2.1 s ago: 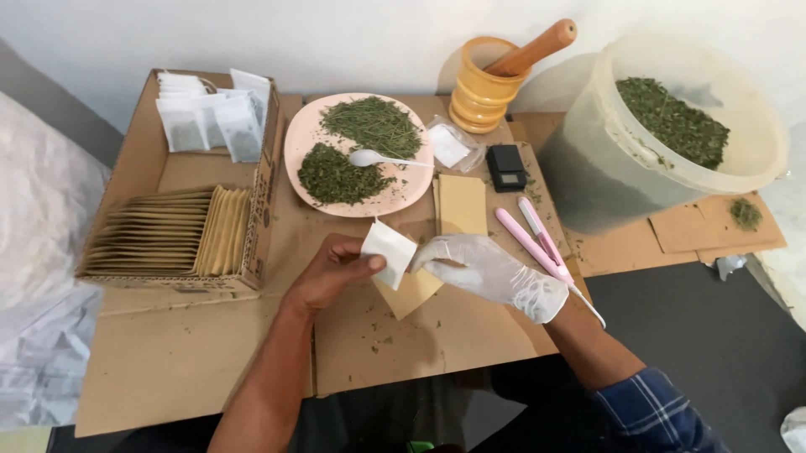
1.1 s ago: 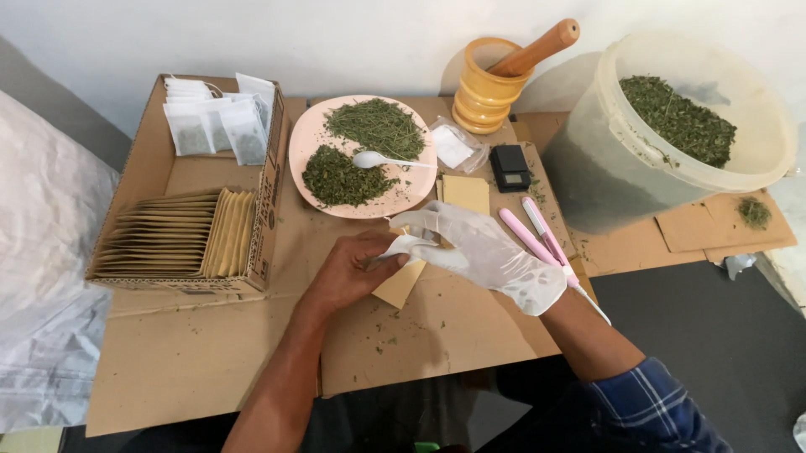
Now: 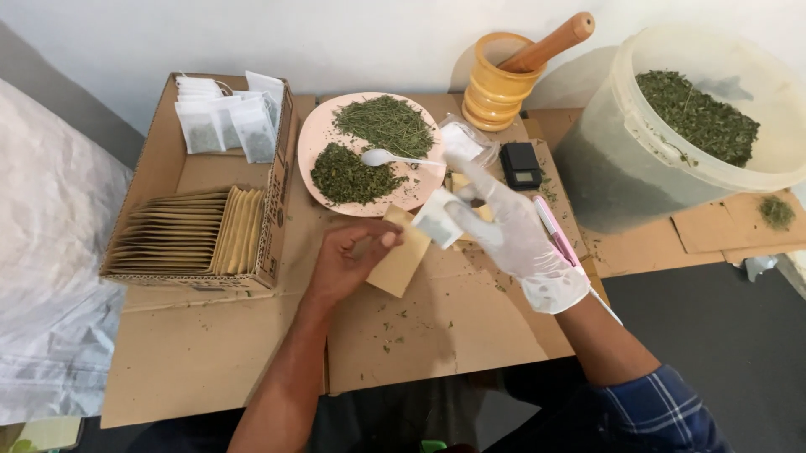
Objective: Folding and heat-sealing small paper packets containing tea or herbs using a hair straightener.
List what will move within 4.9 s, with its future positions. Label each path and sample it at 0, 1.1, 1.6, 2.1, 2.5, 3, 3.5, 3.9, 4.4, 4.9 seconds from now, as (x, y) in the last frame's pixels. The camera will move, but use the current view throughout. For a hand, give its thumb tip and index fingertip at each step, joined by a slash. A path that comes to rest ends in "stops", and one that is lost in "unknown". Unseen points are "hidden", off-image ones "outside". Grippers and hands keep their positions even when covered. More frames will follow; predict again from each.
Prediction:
white tea bag: (440, 218) (435, 260) (426, 269) (438, 259) (443, 266) (440, 275) (458, 271) hidden hidden hidden
brown paper packet: (398, 254) (388, 265) (394, 255) (417, 235) (417, 241) (422, 250) (430, 265) (431, 267) (434, 272) (433, 276)
left hand: (394, 237)/(401, 238) (382, 240)/(379, 256) (398, 245)/(377, 254) (427, 256)/(427, 216) (426, 264)/(422, 228) (426, 269)/(427, 235) (434, 283)/(438, 217) (431, 293)/(444, 228) (436, 296)/(448, 236) (438, 298)/(449, 242)
right hand: (445, 210)/(452, 164) (415, 247)/(417, 239) (412, 246)/(412, 242) (406, 239)/(420, 244) (415, 242)/(434, 252) (430, 243)/(425, 242) (433, 259)/(429, 255) (441, 265)/(437, 247) (438, 273)/(423, 247) (448, 271)/(425, 242)

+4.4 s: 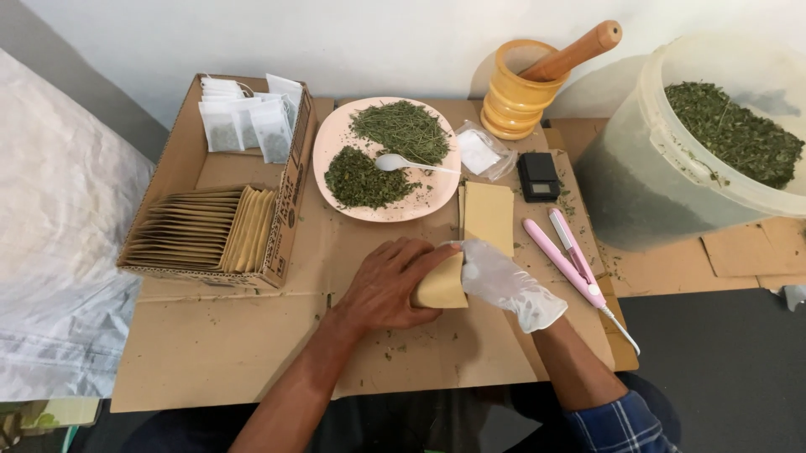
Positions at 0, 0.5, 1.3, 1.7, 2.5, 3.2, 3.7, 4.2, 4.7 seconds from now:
white tea bag: hidden hidden (454, 294) (478, 247) (451, 237) (449, 230) (437, 226) (443, 226) (447, 228)
brown paper packet: (441, 282) (440, 286) (434, 276) (421, 261) (424, 260) (420, 255) stops
left hand: (441, 307)/(456, 247) (443, 308)/(457, 253) (447, 298)/(445, 248) (440, 290)/(425, 226) (451, 293)/(425, 222) (445, 286)/(413, 218) (440, 277)/(405, 212) stops
right hand: (445, 283)/(432, 256) (457, 281)/(435, 250) (455, 276)/(433, 245) (483, 228)/(480, 213) (456, 221)/(453, 207) (433, 233)/(442, 205) (427, 239)/(428, 220) (437, 233)/(450, 195) (439, 231)/(454, 217)

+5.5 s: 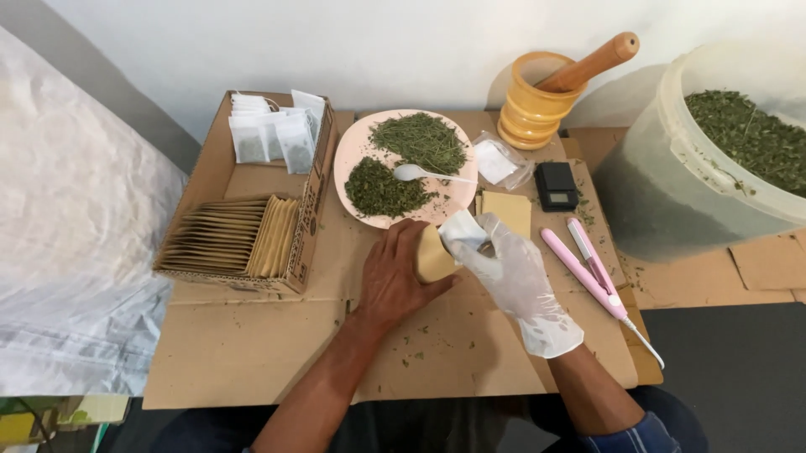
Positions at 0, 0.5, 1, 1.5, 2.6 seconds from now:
white tea bag: (462, 234) (463, 234) (463, 234) (449, 233) (445, 247)
right hand: (448, 248)/(463, 230) (464, 236)/(472, 226) (455, 246)/(470, 227) (446, 243)/(455, 232) (447, 257)/(449, 242)

